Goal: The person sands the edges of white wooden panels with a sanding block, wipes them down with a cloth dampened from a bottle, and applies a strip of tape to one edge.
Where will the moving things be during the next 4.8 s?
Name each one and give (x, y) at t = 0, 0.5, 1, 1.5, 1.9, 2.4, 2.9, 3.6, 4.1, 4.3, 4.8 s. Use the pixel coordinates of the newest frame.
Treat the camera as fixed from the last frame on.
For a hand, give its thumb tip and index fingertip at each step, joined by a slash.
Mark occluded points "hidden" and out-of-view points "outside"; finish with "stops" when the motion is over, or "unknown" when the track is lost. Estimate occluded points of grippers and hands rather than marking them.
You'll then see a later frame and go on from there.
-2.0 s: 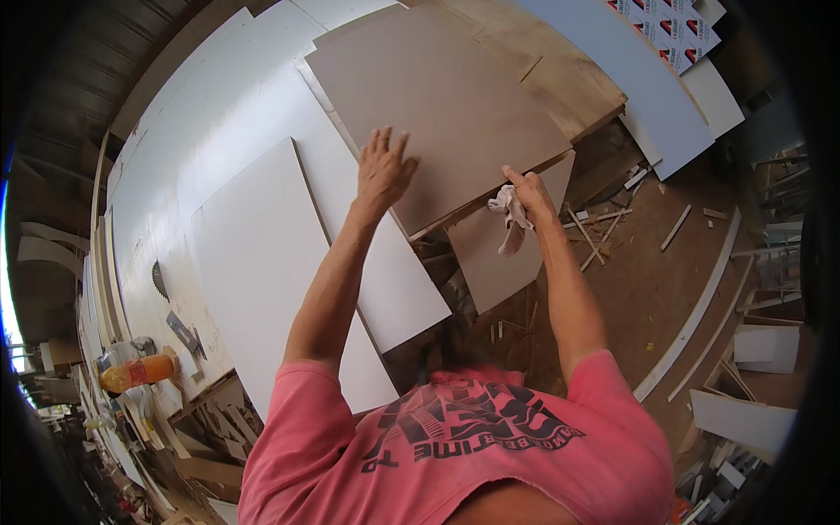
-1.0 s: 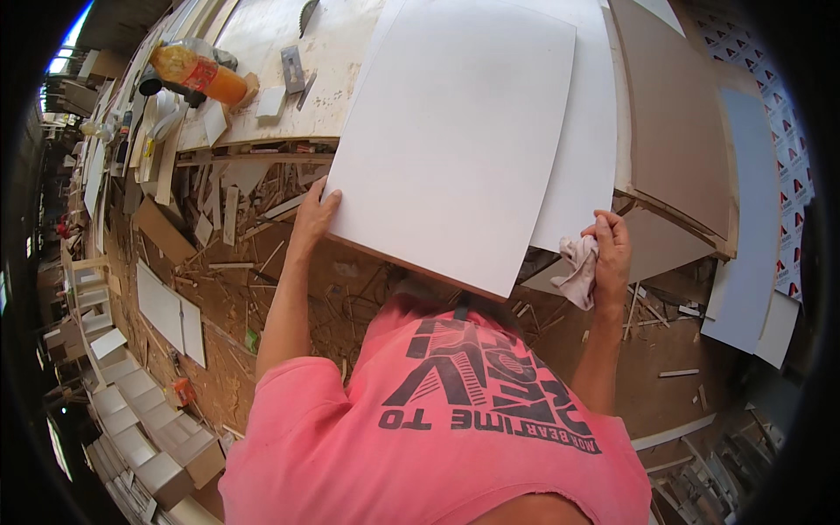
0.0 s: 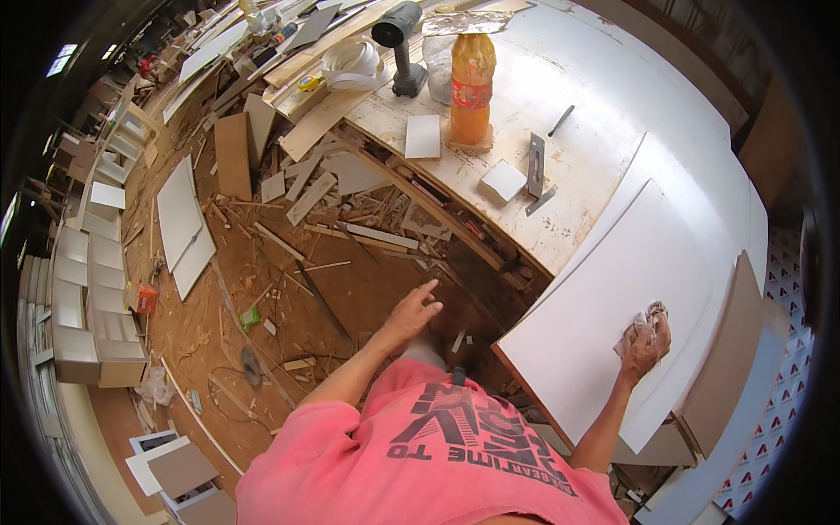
strip of white edge tape: hidden hidden (312, 33) (424, 185) (492, 358) (519, 424) (517, 412) (506, 324) (487, 391) (513, 396) (500, 412)
left hand: (438, 304)/(434, 280) (363, 91)/(364, 76) (318, 4)/(316, 5) (375, 188)/(393, 163) (437, 307)/(438, 302) (486, 365)/(476, 358) (492, 365)/(482, 358) (489, 286)/(497, 291) (465, 333)/(454, 325) (478, 343)/(465, 337) (489, 407)/(481, 400)
right hand: (648, 324)/(659, 317) (607, 298)/(620, 290) (531, 264)/(546, 257) (453, 187)/(460, 169) (523, 390)/(556, 402) (556, 477)/(561, 477) outside (468, 347)/(466, 343) (504, 445)/(501, 447) (547, 475)/(542, 477) (502, 430)/(503, 418)

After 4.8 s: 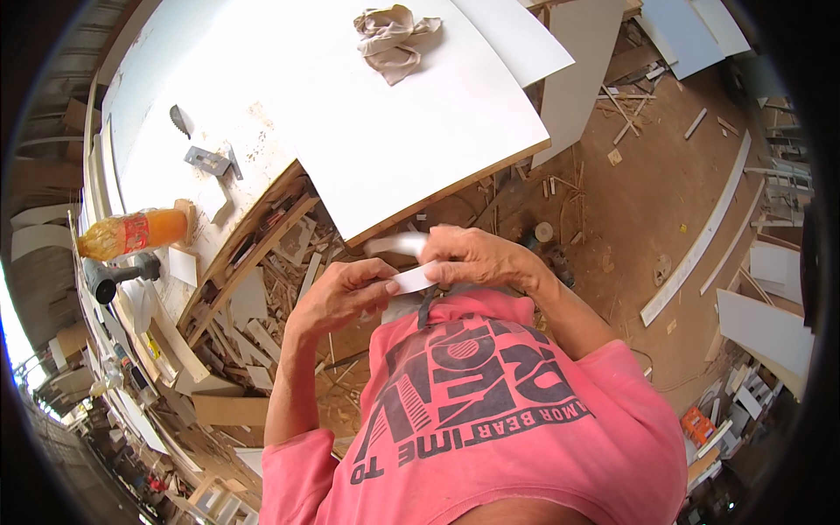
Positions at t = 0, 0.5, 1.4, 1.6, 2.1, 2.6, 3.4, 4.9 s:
strip of white edge tape: (415, 269) (444, 227) (446, 193) (448, 193) (450, 192) (448, 192) (437, 198) (437, 199)
small white block: (210, 199) (210, 199) (210, 199) (210, 199) (210, 199) (210, 199) (210, 199) (219, 233)
left hand: (396, 288)/(393, 290) (345, 258)/(340, 271) (341, 256)/(336, 268) (342, 253)/(337, 267) (341, 253)/(337, 267) (342, 254)/(340, 264) (350, 247)/(349, 252) (233, 242)/(226, 219)
right hand: (436, 273)/(432, 261) (552, 199)/(560, 205) (558, 145)/(560, 146) (557, 145)/(560, 146) (554, 141)/(557, 144) (555, 139)/(556, 142) (564, 139)/(566, 138) (391, 296)/(408, 273)

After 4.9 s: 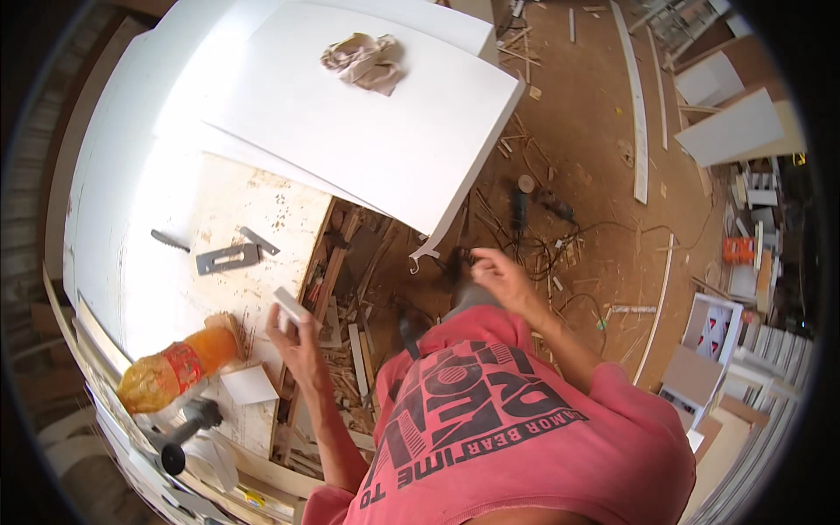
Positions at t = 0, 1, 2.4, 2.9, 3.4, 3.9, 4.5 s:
small white block: (290, 306) (472, 179) (494, 144) (425, 283) (498, 131) (475, 159) (525, 97)
left hand: (307, 310)/(281, 298) (372, 127)/(354, 98) (372, 130)/(353, 97) (372, 120)/(354, 90) (371, 136)/(354, 101) (367, 130)/(347, 100) (369, 123)/(345, 98)
right hand: (481, 274)/(480, 248) (478, 205)/(482, 161) (495, 169)/(499, 130) (428, 302)/(423, 263) (503, 151)/(503, 116) (479, 180)/(483, 143) (514, 104)/(526, 90)

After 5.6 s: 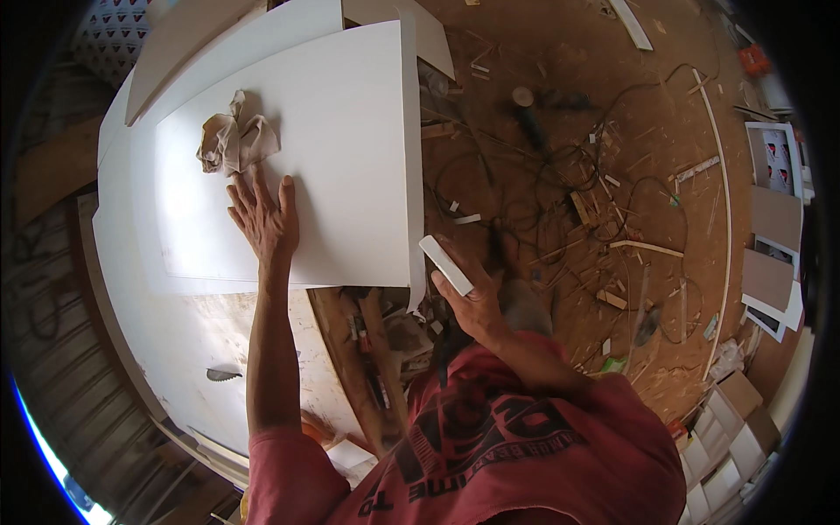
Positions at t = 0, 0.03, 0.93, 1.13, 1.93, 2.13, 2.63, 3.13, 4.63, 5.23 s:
small white block: (446, 265) (446, 256) (422, 27) (424, 31) (481, 285) (474, 259) (343, 339) (300, 370) stops
sanding block with white and dark brown faces: (349, 457) (349, 457) (349, 457) (349, 457) (349, 457) (349, 457) (349, 457) (347, 458) (443, 268) (419, 48)
left hand: (289, 178)/(254, 164) (289, 181)/(254, 165) (291, 190)/(256, 171) (289, 189)/(255, 172) (288, 171)/(255, 161) (278, 172)/(250, 164) (382, 415)/(360, 420) (384, 433)/(358, 437) (313, 148)/(284, 124) (309, 145)/(278, 125)
right hand: (434, 276)/(437, 241) (434, 264)/(438, 230) (419, 40)/(419, 16) (418, 41)/(420, 17) (476, 305)/(466, 274) (479, 267)/(477, 228) (339, 345)/(306, 305) (351, 406)/(339, 387) (449, 309)/(449, 252) (418, 55)/(430, 35)

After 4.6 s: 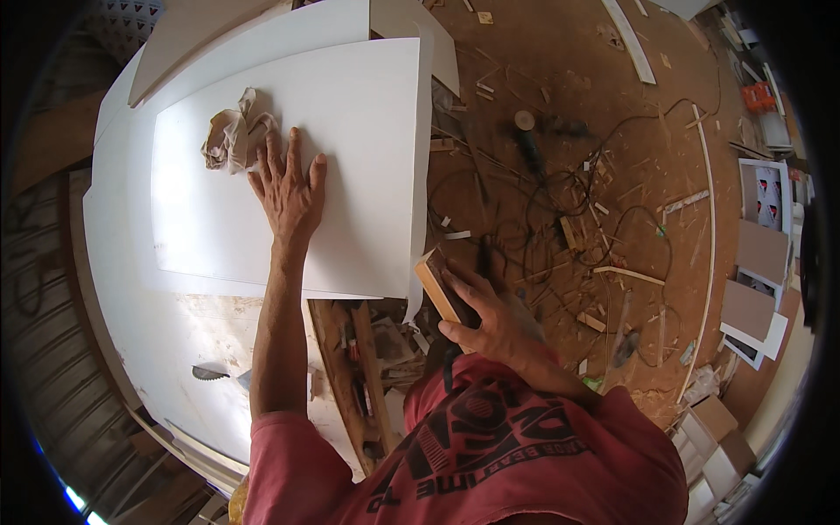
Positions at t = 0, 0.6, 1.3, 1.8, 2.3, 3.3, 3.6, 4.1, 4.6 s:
sanding block with white and dark brown faces: (446, 290) (445, 75) (455, 296) (436, 280) (430, 70) (459, 312) (441, 264) (435, 366) (354, 409)
left hand: (323, 157)/(295, 130) (320, 154)/(290, 129) (319, 151)/(288, 129) (317, 147)/(288, 125) (325, 156)/(295, 129) (316, 143)/(286, 122) (317, 151)/(288, 127) (315, 142)/(286, 122) (317, 406)/(288, 401)
right hand: (445, 327)/(448, 273) (441, 80)/(451, 58) (458, 327)/(445, 272) (440, 309)/(441, 256) (428, 82)/(439, 44) (465, 340)/(465, 288) (438, 283)/(447, 236) (457, 390)/(437, 349) (375, 419)/(342, 382)

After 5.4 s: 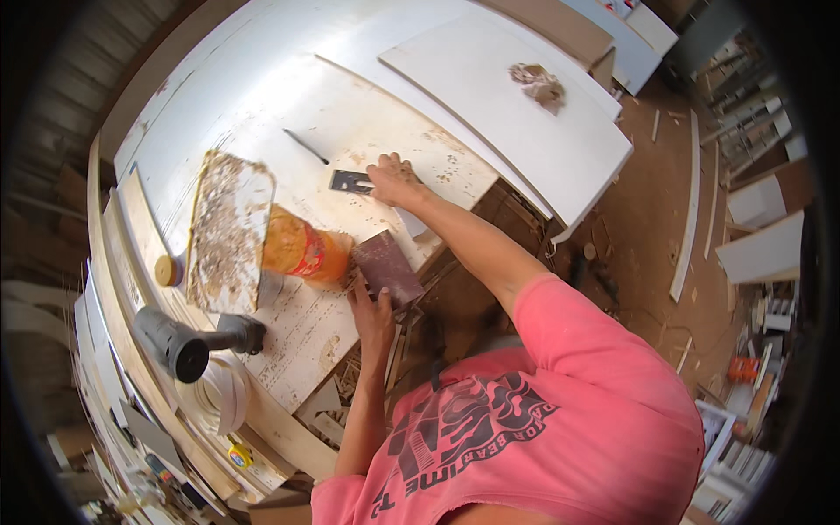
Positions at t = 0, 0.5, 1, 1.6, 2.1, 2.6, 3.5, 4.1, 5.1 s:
slotted metal plane blade: (357, 182) (376, 141) (582, 230) (625, 189) (573, 191) (569, 196) (575, 206) (672, 167) (641, 124)
left hand: (388, 291)/(361, 272) (436, 299)/(418, 275) (584, 233)/(587, 232) (627, 216)/(645, 232) (560, 240)/(552, 243) (559, 240)/(555, 246) (525, 263)/(520, 258) (510, 296)/(497, 299) (597, 185)/(604, 152)
right hand: (381, 187)/(378, 177) (401, 149)/(401, 147) (597, 227)/(584, 204) (598, 192)/(590, 170) (563, 193)/(550, 204) (556, 201)/(549, 211) (562, 210)/(550, 210) (675, 166)/(661, 163) (639, 121)/(629, 116)

